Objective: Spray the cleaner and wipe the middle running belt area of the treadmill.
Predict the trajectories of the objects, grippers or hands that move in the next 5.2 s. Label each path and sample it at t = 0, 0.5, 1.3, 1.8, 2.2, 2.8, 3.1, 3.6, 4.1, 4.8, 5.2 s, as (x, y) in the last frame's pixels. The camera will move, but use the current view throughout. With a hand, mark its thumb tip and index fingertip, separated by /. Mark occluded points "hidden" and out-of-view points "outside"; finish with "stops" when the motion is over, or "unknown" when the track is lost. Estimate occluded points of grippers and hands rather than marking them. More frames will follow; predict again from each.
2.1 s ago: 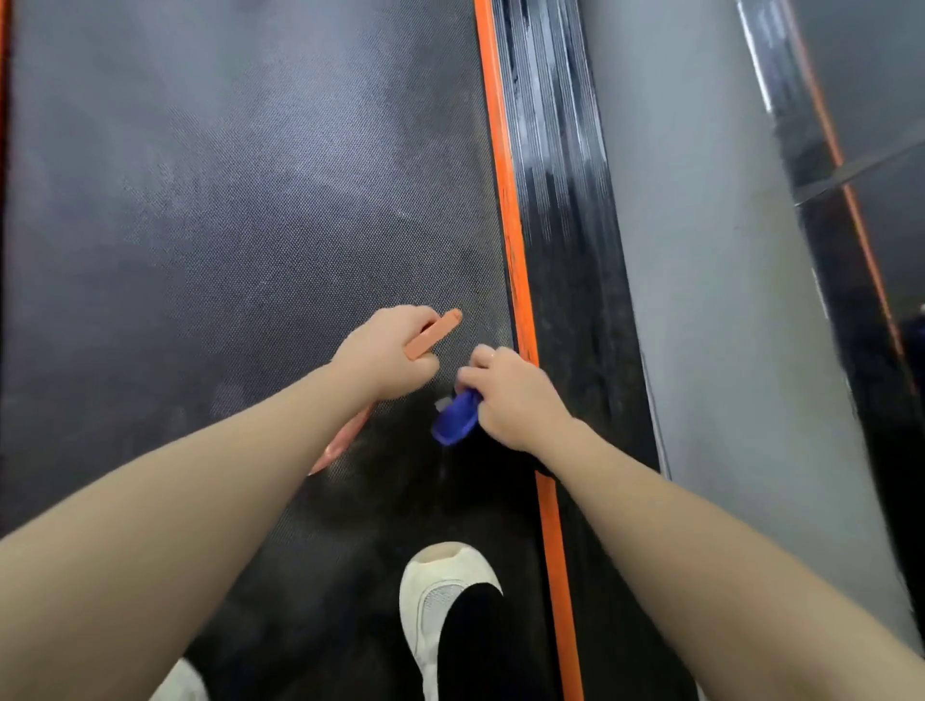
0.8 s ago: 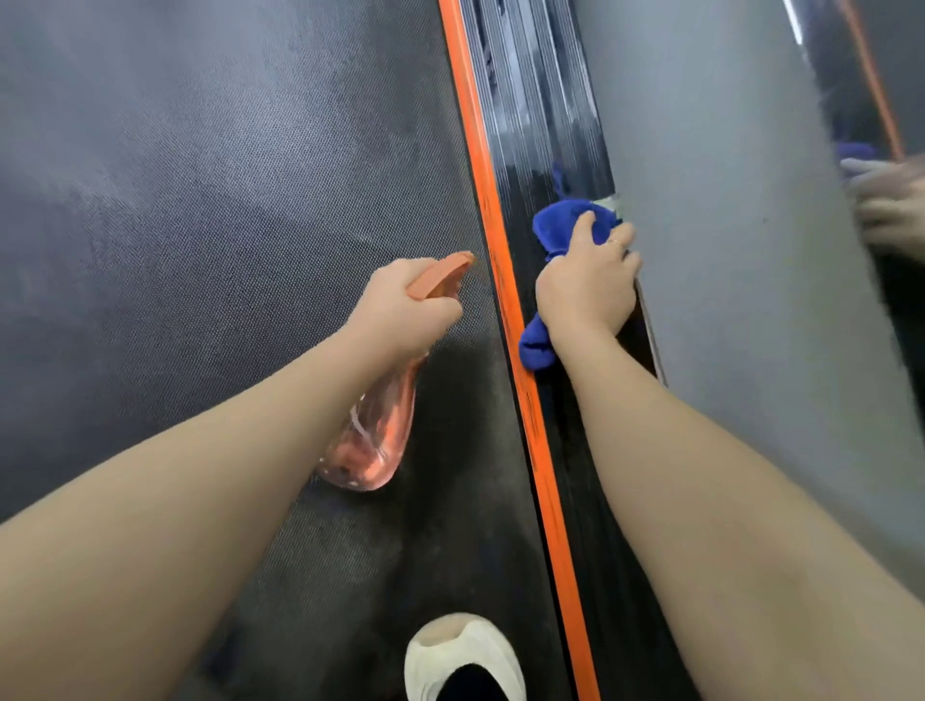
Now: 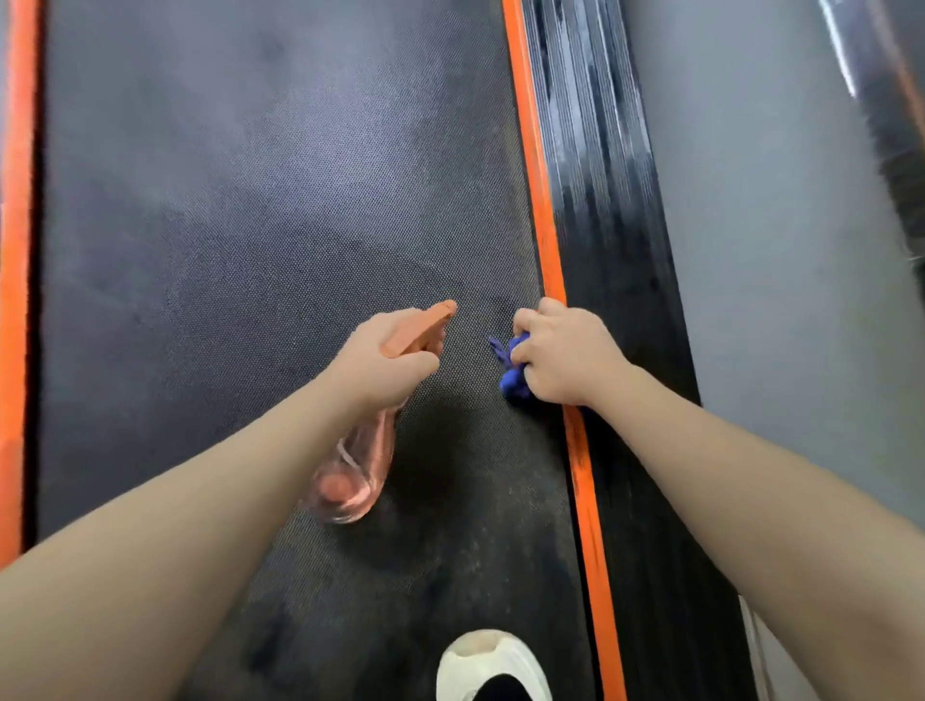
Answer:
pink spray bottle: (376, 422) (296, 548) (204, 539) (224, 525) (257, 539) (247, 535) (252, 519) (227, 579) (151, 578) outside outside
blue cleaning cloth: (515, 367) (490, 387) (405, 373) (366, 397) (422, 377) (475, 387) (486, 348) (330, 432) (262, 453) (224, 374) (147, 408)
left hand: (431, 357)/(445, 347) (367, 498)/(368, 494) (234, 456)/(259, 439) (251, 444)/(274, 425) (310, 464)/(328, 449) (299, 456)/(319, 437) (295, 441)/(315, 423) (263, 491)/(276, 480) (163, 487)/(182, 462) outside outside
right hand: (526, 364)/(532, 380) (500, 381)/(492, 351) (424, 382)/(410, 353) (392, 430)/(364, 385) (448, 407)/(427, 361) (529, 428)/(501, 373) (513, 380)/(510, 336) (352, 449)/(324, 412) (282, 463)/(248, 437) (241, 378)/(229, 342) (156, 411)/(139, 377)

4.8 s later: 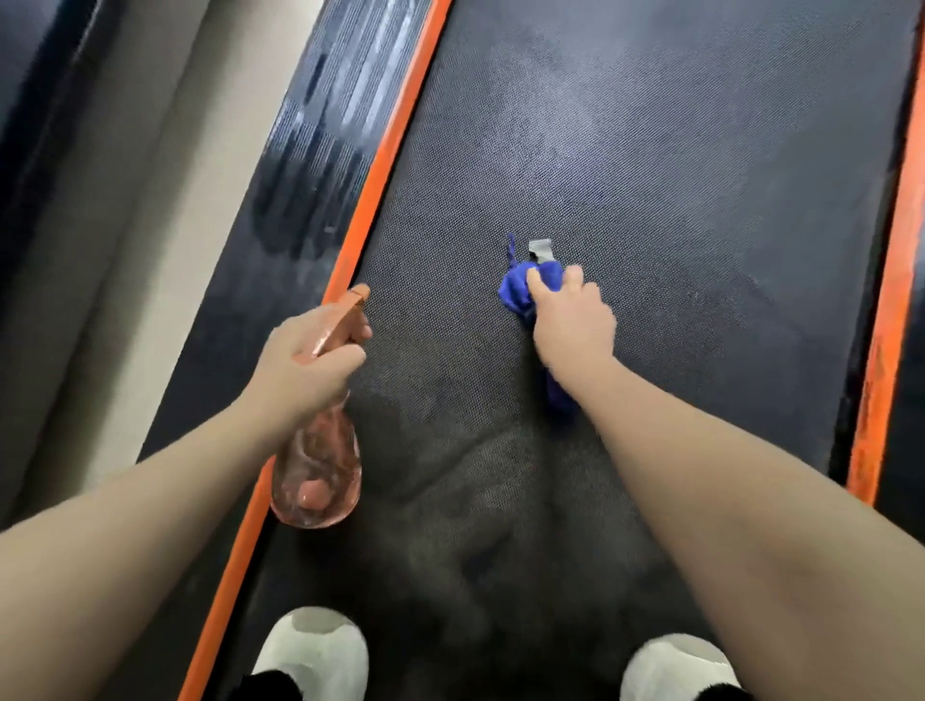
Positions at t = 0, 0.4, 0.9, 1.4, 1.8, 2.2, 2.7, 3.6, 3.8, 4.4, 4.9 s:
pink spray bottle: (327, 419) (298, 391) (267, 426) (243, 414) (201, 448) (226, 484) (279, 492) (267, 464) (274, 460) (280, 467) (303, 469)
blue cleaning cloth: (529, 295) (455, 295) (407, 318) (296, 239) (190, 360) (376, 271) (373, 391) (343, 366) (386, 321) (439, 331) (486, 367)
left hand: (356, 350)/(379, 325) (310, 321)/(328, 283) (267, 350)/(268, 332) (205, 341)/(208, 328) (152, 393)/(159, 359) (259, 422)/(293, 395) (321, 412)/(330, 401) (271, 389)/(291, 369) (284, 381)/(299, 355) (297, 385)/(319, 355) (348, 396)/(369, 378)
right hand: (551, 305)/(543, 268) (469, 301)/(457, 266) (416, 323)/(400, 292) (316, 244)/(294, 207) (207, 385)/(181, 373) (395, 281)/(368, 252) (393, 410)/(369, 366) (358, 382)/(335, 342) (405, 321)/(384, 292) (461, 349)/(438, 314) (505, 390)/(476, 346)

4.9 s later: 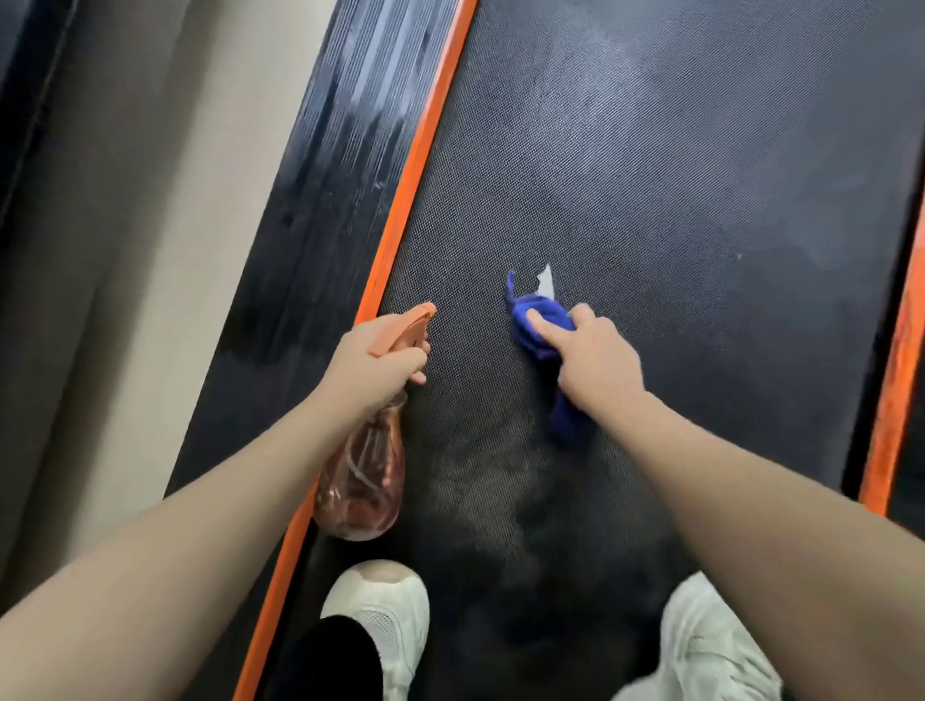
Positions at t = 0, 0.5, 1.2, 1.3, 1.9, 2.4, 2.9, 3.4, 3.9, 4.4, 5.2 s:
pink spray bottle: (376, 431) (362, 425) (398, 428) (399, 429) (451, 367) (460, 362) (486, 383) (508, 403) (520, 433) (564, 457) (552, 466)
blue cleaning cloth: (541, 330) (507, 335) (488, 368) (550, 315) (575, 335) (557, 346) (538, 398) (536, 412) (572, 437) (591, 440) (573, 450)
left hand: (417, 358)/(436, 339) (393, 343)/(404, 306) (444, 353)/(463, 333) (453, 365)/(468, 350) (486, 299)/(515, 272) (501, 290)/(517, 282) (547, 320)/(540, 321) (580, 346)/(567, 338) (599, 391)/(599, 359) (609, 407)/(626, 387) (577, 402)/(610, 373)
right hand: (561, 352)/(530, 308) (524, 361)/(502, 308) (516, 377)/(484, 353) (561, 329)/(546, 287) (587, 354)/(574, 310) (564, 381)/(555, 329) (557, 419)/(533, 377) (558, 428)/(525, 393) (592, 451)/(564, 409) (621, 460)/(589, 431) (566, 491)/(534, 450)

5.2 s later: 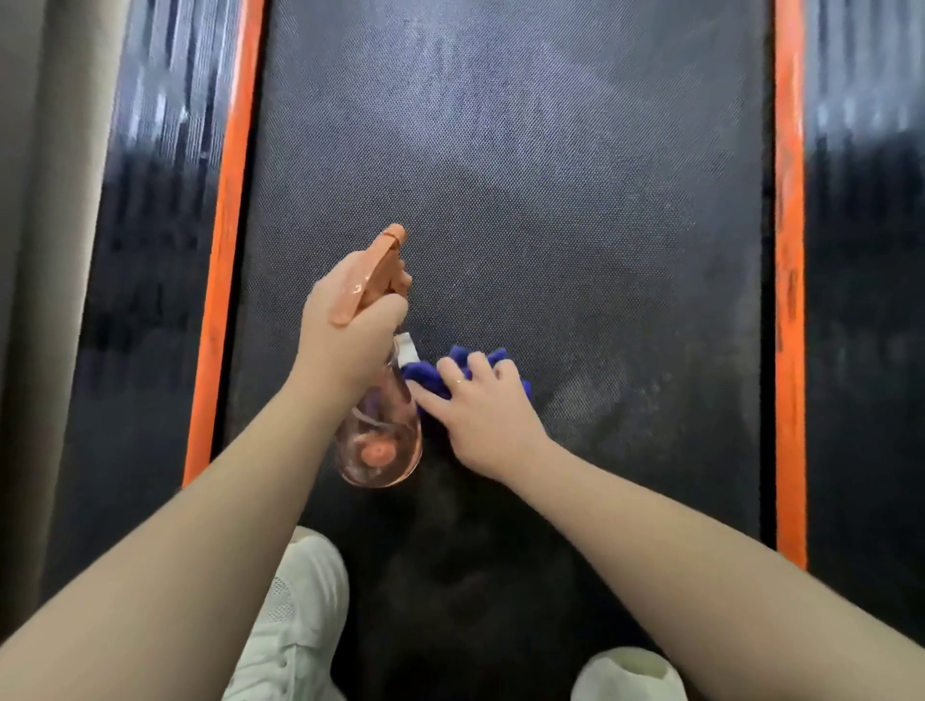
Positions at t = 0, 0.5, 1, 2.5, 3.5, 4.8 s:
pink spray bottle: (382, 376) (401, 396) (468, 424) (571, 414) (539, 449) (437, 577)
blue cleaning cloth: (462, 376) (481, 427) (561, 448) (677, 269) (602, 354) (606, 326)
left hand: (395, 305)/(415, 265) (430, 338)/(451, 300) (515, 358)/(527, 333) (623, 352)/(630, 336) (595, 385)/(609, 361) (488, 508)/(489, 468)
right hand: (457, 416)/(427, 386) (503, 452)/(464, 422) (590, 464)/(537, 432) (708, 286)/(684, 255) (630, 379)/(606, 344) (631, 338)/(607, 290)

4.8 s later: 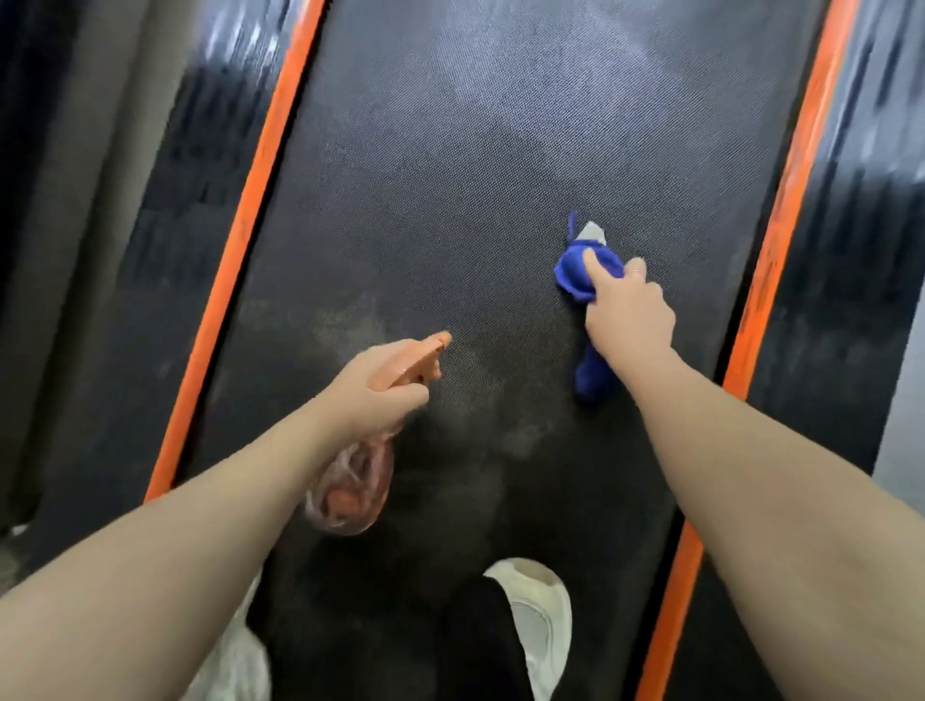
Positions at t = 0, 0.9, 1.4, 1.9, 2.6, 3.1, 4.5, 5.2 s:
pink spray bottle: (370, 439) (303, 437) (293, 408) (250, 397) (203, 404) (217, 407) (213, 403) (236, 410)
blue cleaning cloth: (587, 283) (430, 327) (399, 351) (337, 362) (330, 270) (298, 242) (328, 339) (384, 373)
left hand: (424, 393)/(441, 371) (344, 363)/(340, 368) (309, 323)/(315, 331) (241, 319)/(249, 297) (204, 345)/(208, 324) (187, 345)/(219, 322) (196, 345)/(210, 313) (256, 336)/(266, 316)
right hand: (606, 297)/(596, 250) (442, 348)/(427, 299) (416, 373)/(391, 324) (355, 367)/(321, 343) (347, 286)/(336, 262) (314, 258)/(293, 223) (352, 360)/(321, 327) (412, 380)/(372, 357)

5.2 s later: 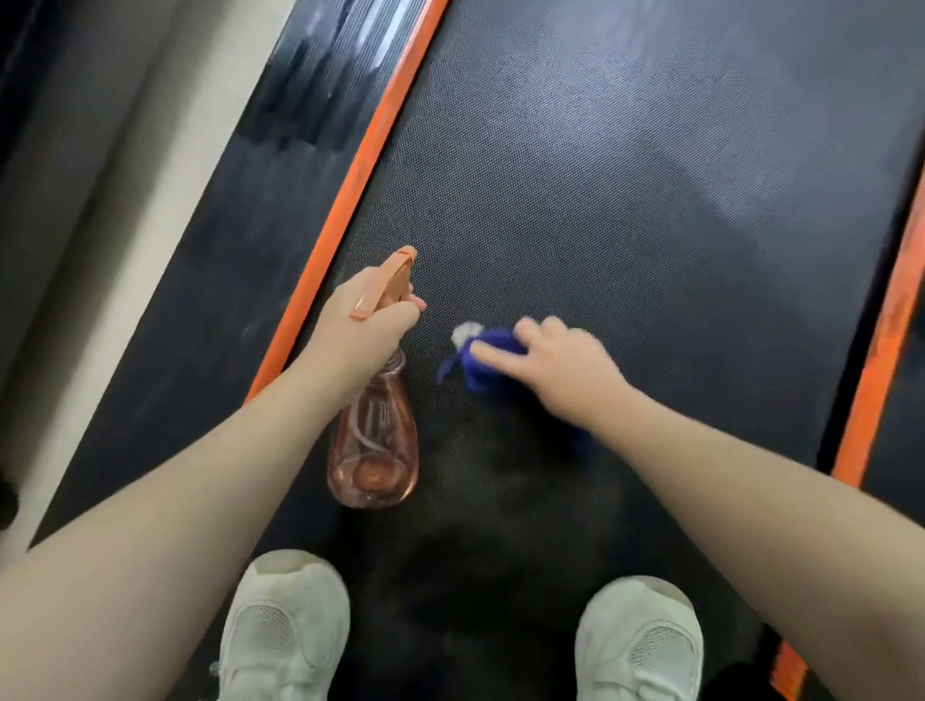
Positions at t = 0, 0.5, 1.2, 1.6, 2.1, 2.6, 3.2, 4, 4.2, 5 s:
pink spray bottle: (380, 387) (414, 402) (482, 430) (468, 419) (328, 415) (242, 453) (205, 409) (196, 465) (191, 467) (397, 524)
blue cleaning cloth: (496, 364) (575, 313) (575, 396) (635, 346) (465, 306) (320, 217) (214, 278) (137, 380) (205, 325) (661, 374)
left hand: (419, 303)/(425, 281) (470, 328)/(473, 322) (553, 374)/(552, 369) (540, 349)/(529, 330) (325, 324)/(319, 295) (235, 356)/(236, 331) (167, 310)/(176, 311) (126, 424)/(103, 404) (135, 408)/(117, 380) (494, 511)/(481, 500)
right hand: (527, 374)/(485, 345) (596, 326)/(568, 285) (604, 422)/(573, 383) (635, 382)/(632, 325) (478, 316)/(442, 278) (338, 232)/(305, 173) (263, 294)/(215, 271) (168, 403)/(113, 377) (245, 336)/(192, 314) (675, 393)/(656, 345)

